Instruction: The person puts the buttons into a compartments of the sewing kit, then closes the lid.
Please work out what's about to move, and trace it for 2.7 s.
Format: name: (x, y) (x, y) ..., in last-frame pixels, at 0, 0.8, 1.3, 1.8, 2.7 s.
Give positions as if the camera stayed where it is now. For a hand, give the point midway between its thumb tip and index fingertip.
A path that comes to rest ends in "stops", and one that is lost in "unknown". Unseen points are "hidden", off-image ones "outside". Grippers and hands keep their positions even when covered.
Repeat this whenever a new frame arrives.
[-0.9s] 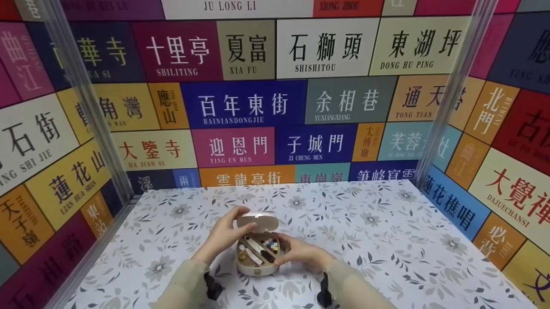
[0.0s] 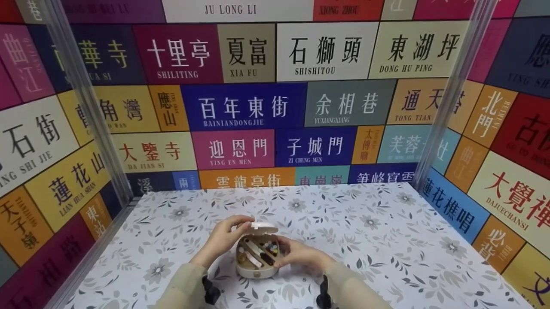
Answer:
left hand: (259, 217) (261, 224) (261, 232) (261, 237) (261, 248)

